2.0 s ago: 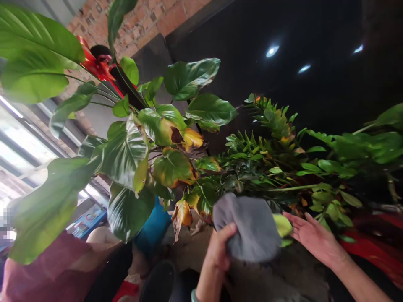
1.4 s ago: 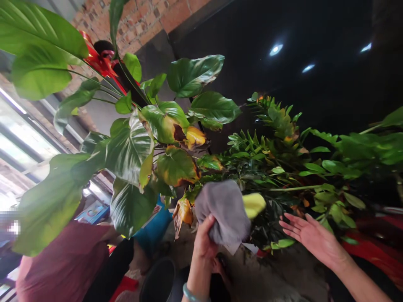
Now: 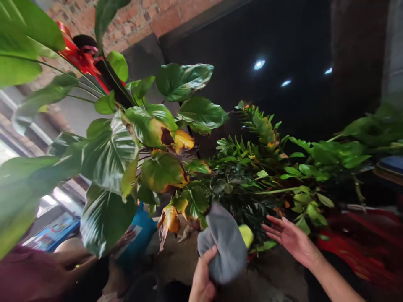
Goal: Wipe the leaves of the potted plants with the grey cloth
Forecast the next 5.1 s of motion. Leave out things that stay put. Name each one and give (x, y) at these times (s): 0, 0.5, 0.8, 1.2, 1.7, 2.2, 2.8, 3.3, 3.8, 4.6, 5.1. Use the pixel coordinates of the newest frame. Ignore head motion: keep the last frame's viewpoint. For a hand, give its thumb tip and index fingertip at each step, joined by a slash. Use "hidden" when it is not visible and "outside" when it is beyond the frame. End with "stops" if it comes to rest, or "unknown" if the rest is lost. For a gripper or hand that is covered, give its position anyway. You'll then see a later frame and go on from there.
grey and yellow cloth: (224, 245) (231, 233) (216, 202) (265, 260) (273, 266) (260, 241) (257, 246) (225, 218) (224, 229) (222, 249) (229, 244)
left hand: (215, 242)/(214, 240) (224, 241)/(222, 237) (210, 210)/(207, 208) (247, 255)/(242, 238) (260, 256)/(253, 238) (251, 239)/(244, 230) (249, 240)/(242, 231) (219, 223)/(220, 224) unknown

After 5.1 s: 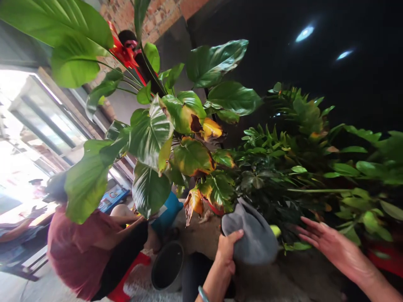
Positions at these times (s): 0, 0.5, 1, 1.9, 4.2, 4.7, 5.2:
grey and yellow cloth: (252, 233) (250, 225) (236, 200) (260, 235) (289, 220) (267, 231) (269, 244)
left hand: (242, 226)/(237, 222) (246, 222)/(236, 213) (233, 203)/(226, 197) (248, 226)/(240, 213) (272, 212)/(266, 204) (255, 223)/(249, 211) (256, 234)/(249, 218)
right hand: (319, 222)/(306, 221) (315, 221)/(306, 220) (313, 221)/(303, 220) (286, 217)/(292, 223) (297, 230)/(305, 236) (300, 229)/(305, 233) (301, 230)/(304, 234)

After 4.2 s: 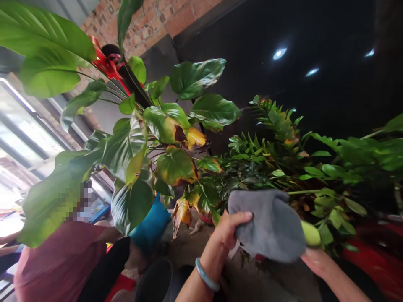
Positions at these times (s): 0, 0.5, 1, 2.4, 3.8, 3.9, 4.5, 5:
grey and yellow cloth: (268, 224) (249, 237) (252, 250) (217, 204) (231, 248) (217, 229) (221, 224) (255, 261)
left hand: (252, 218)/(249, 209) (237, 230)/(234, 218) (239, 242)/(234, 225) (212, 211)/(207, 207) (218, 243)/(216, 240) (206, 227)/(204, 224) (210, 220)/(208, 217) (240, 254)/(237, 241)
right hand: (279, 233)/(287, 238) (281, 232)/(286, 235) (282, 233)/(286, 236) (277, 232)/(281, 231) (281, 232)/(286, 233) (281, 232)/(285, 232) (280, 232)/(283, 230) (286, 228)/(279, 226)

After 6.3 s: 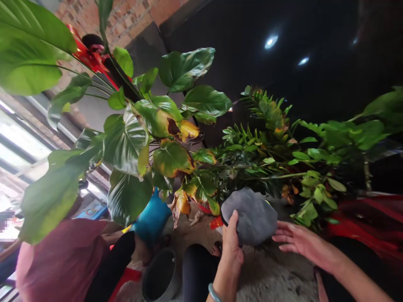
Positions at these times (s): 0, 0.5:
grey and yellow cloth: (251, 216) (279, 223)
left hand: (237, 210)/(236, 211) (262, 227)/(259, 223)

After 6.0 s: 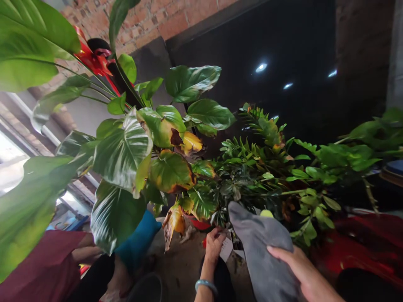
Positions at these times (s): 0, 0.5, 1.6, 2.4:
grey and yellow cloth: (263, 250) (273, 216) (272, 202) (269, 259)
right hand: (267, 241)/(266, 240) (274, 216)/(279, 215) (273, 205)/(278, 202) (275, 242)/(276, 241)

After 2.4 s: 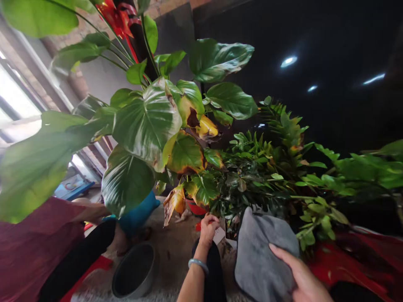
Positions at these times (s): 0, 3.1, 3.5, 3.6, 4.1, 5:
grey and yellow cloth: (264, 253) (255, 199) (276, 218) (281, 194) (301, 197) (276, 244)
right hand: (274, 240)/(274, 239) (259, 211)/(263, 202) (281, 216)/(281, 211) (281, 205)/(284, 200) (300, 204)/(307, 198) (281, 234)/(281, 236)

